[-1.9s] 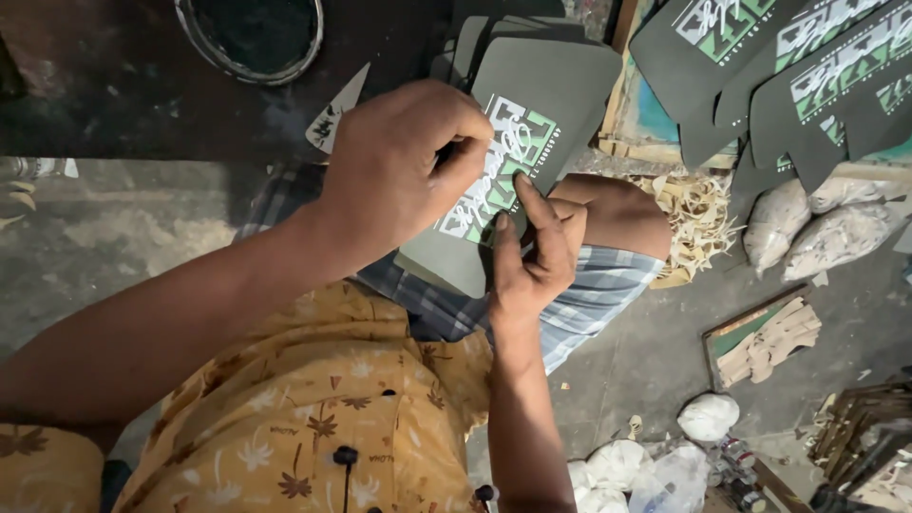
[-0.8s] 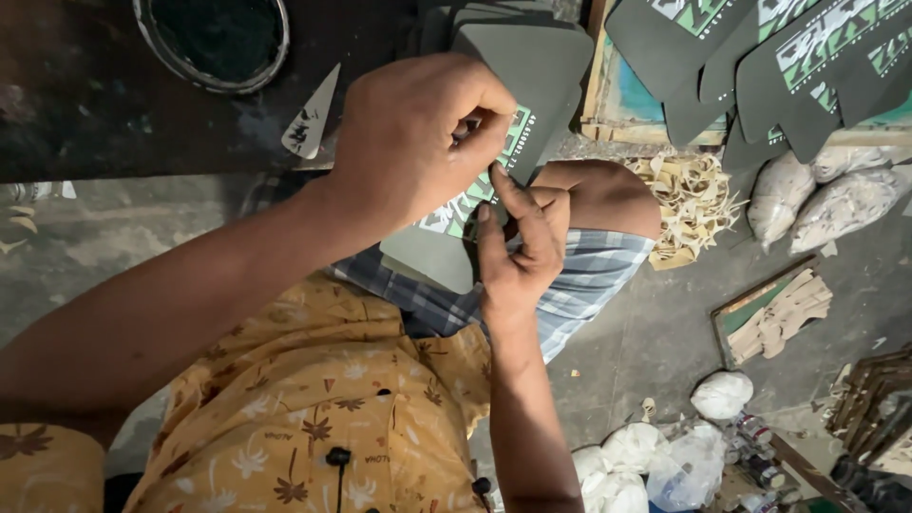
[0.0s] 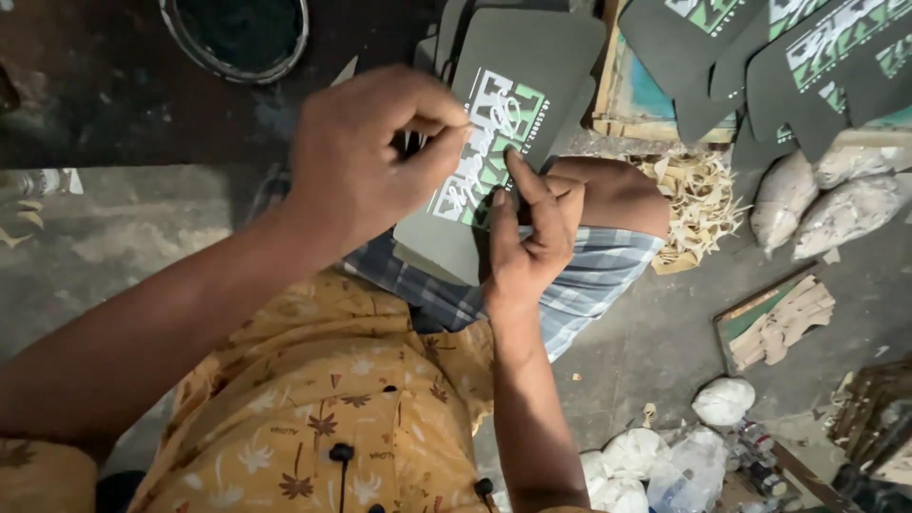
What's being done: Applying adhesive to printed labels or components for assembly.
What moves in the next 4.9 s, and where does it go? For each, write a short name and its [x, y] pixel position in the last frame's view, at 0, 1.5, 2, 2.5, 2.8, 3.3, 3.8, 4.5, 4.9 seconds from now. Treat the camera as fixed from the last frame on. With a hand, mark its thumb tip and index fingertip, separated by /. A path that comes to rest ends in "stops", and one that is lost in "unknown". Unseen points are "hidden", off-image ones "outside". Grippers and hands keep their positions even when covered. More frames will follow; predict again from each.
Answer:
thin applicator stick: [469, 125] [461, 150] hidden hidden hidden hidden hidden [434, 151] [463, 141]
left hand: [462, 126]/[451, 123] [456, 151]/[445, 152] [451, 155]/[441, 157] [450, 153]/[438, 150] [450, 153]/[437, 154] [203, 42]/[198, 32] [229, 48]/[216, 51] [427, 150]/[413, 146] [456, 141]/[439, 142]

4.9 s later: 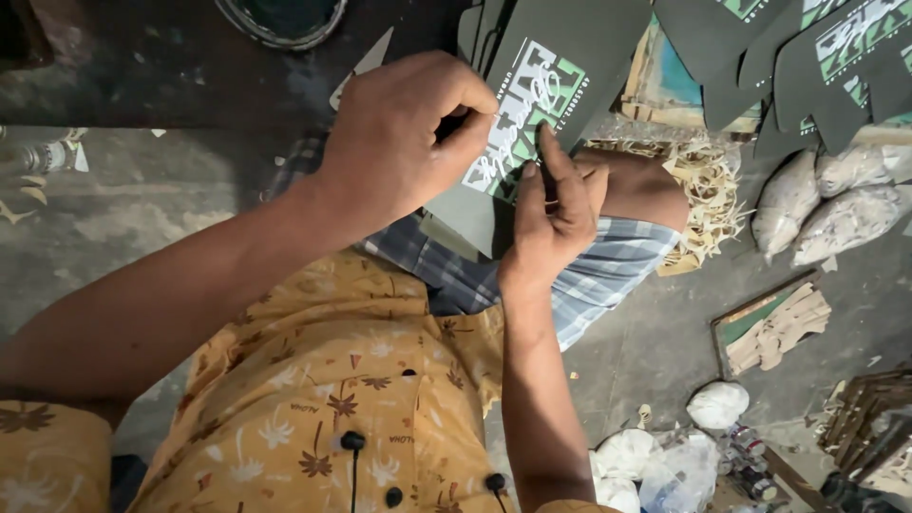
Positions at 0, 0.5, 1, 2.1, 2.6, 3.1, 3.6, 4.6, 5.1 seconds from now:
dark green panel with white and green print: [524, 120] [520, 122] [527, 128] [521, 109] [522, 107] [529, 69] [539, 46] [551, 79] [549, 78]
thin applicator stick: [499, 113] hidden hidden [475, 143] [480, 144] [481, 96] [489, 136] [501, 111] hidden
left hand: [490, 113]/[475, 111] [487, 124]/[467, 124] [258, 4]/[256, 1] [469, 145]/[459, 142] [475, 151]/[465, 144] [466, 108]/[454, 100] [477, 135]/[460, 127] [496, 115]/[483, 111] [496, 115]/[482, 114]
right hand: [527, 172]/[549, 129] [524, 170]/[546, 128] [535, 179]/[553, 140] [508, 188]/[533, 141] [536, 195]/[622, 164] [515, 160]/[533, 123] [504, 171]/[581, 122] [507, 194]/[545, 133] [506, 193]/[543, 132]

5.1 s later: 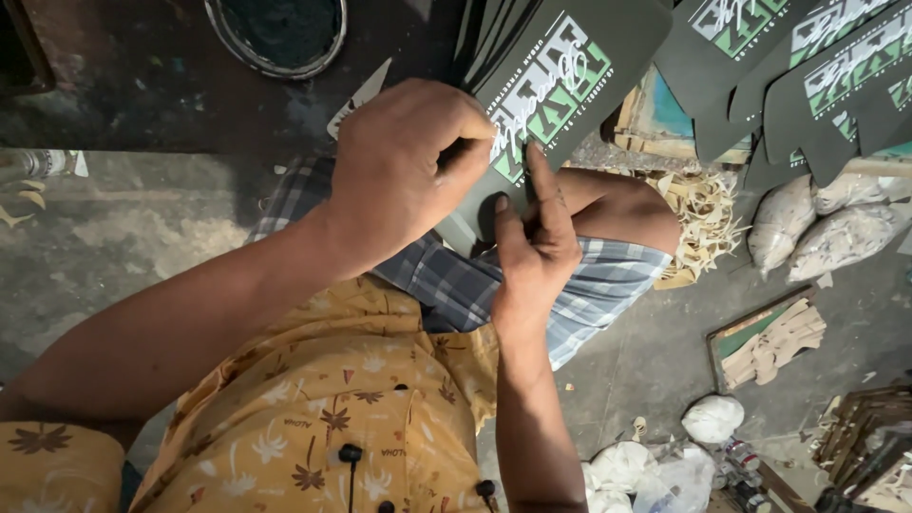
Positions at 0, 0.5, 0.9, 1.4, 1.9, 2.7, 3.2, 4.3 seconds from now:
thin applicator stick: hidden hidden hidden hidden hidden [451, 121] [492, 104] [495, 103]
left hand: [489, 136]/[474, 135] [490, 136]/[475, 136] [491, 137]/[478, 134] [474, 101]/[455, 107] [261, 29]/[253, 27] [445, 121]/[440, 112] [502, 97]/[475, 100] [488, 95]/[472, 102]

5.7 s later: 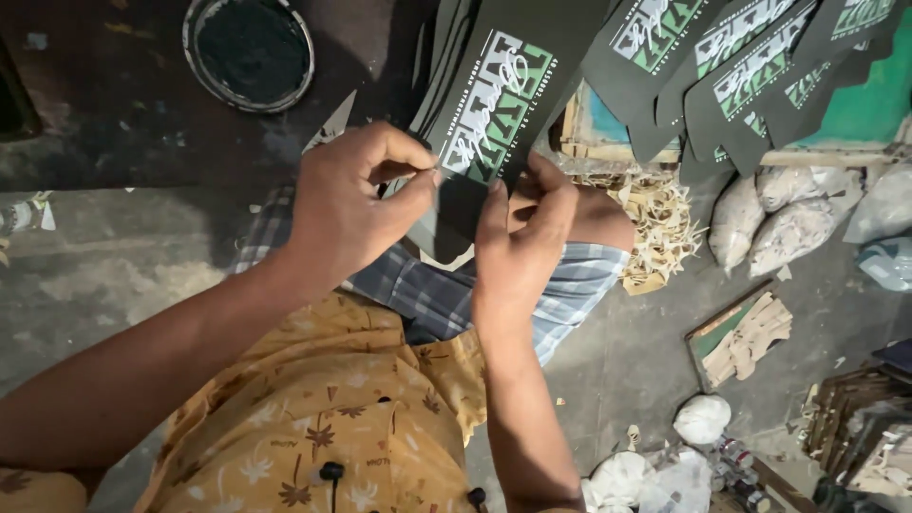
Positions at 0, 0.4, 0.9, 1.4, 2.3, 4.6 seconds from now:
dark green panel with white and green print: [499, 108] [638, 111] [483, 148] [476, 148] [475, 150] [372, 127]
thin applicator stick: [437, 171] [396, 152] [411, 151] [445, 147] [443, 156] hidden
left hand: [434, 175]/[424, 166] [379, 154]/[369, 142] [384, 137]/[367, 131] [441, 150]/[428, 144] [436, 160]/[425, 153] unknown
right hand: [499, 187]/[532, 160] [635, 191]/[667, 165] [502, 216]/[522, 177] [479, 218]/[504, 162] [479, 218]/[504, 163] [389, 209]/[399, 190]

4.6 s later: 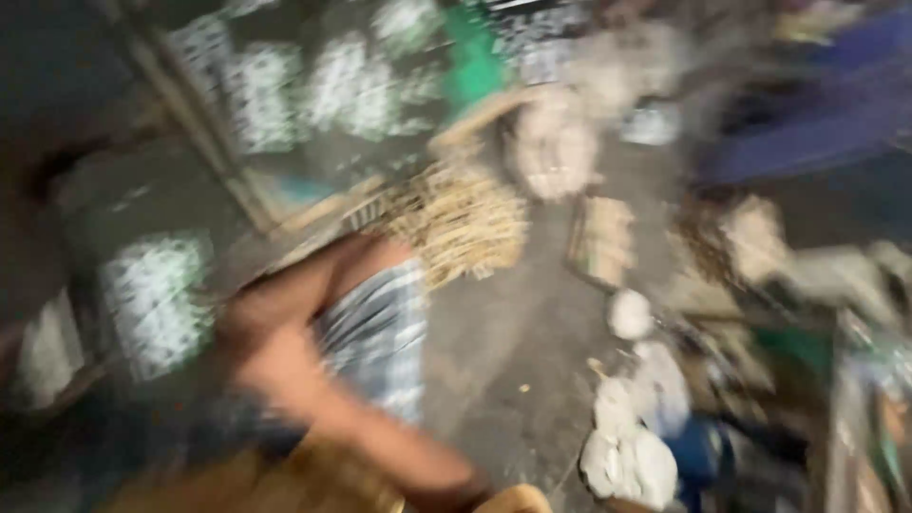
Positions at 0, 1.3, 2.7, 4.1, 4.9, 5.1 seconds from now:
dark green panel with white and green print: [160, 302] [228, 300] [247, 300] [240, 297] [236, 296] [235, 268]
thin applicator stick: hidden hidden hidden [206, 257] [197, 258] [168, 313]
right hand: [228, 352]/[227, 331] [270, 355]/[249, 299] [294, 350]/[268, 298] [285, 338]/[257, 295] [281, 339]/[253, 296] [280, 319]/[263, 280]

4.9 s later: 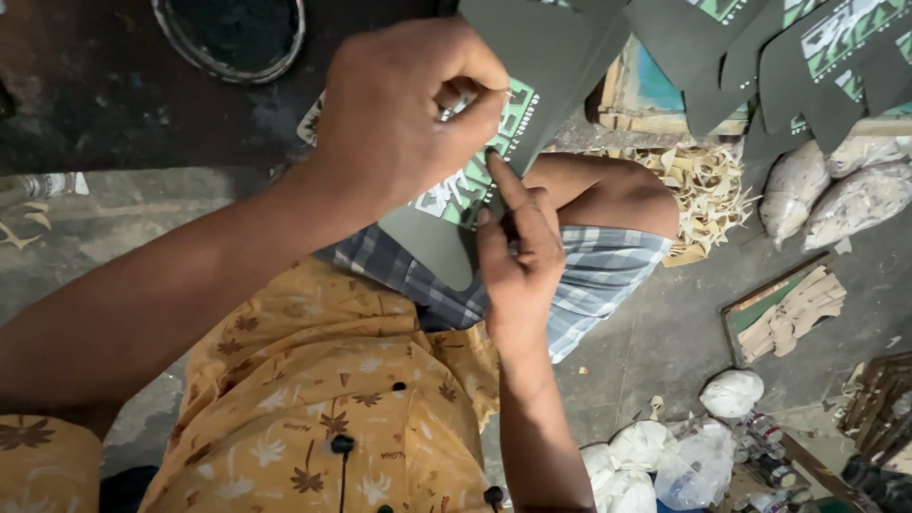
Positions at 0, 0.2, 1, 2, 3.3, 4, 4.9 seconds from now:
dark green panel with white and green print: [477, 150] [499, 121] [496, 121] [499, 115] [495, 135] [495, 112] [498, 116]
thin applicator stick: [509, 94] [449, 136] [440, 167] [441, 174] hidden [427, 150] [439, 155]
left hand: [498, 94]/[482, 93] [442, 133]/[434, 133] [436, 166]/[422, 169] [438, 166]/[421, 168] [220, 42]/[208, 44] [424, 152]/[406, 155] [434, 151]/[416, 158]
right hand: [482, 222]/[495, 164] [497, 203]/[517, 155] [497, 201]/[510, 150] [498, 195]/[513, 146] [502, 205]/[511, 162] [499, 192]/[513, 143] [500, 193]/[515, 144]

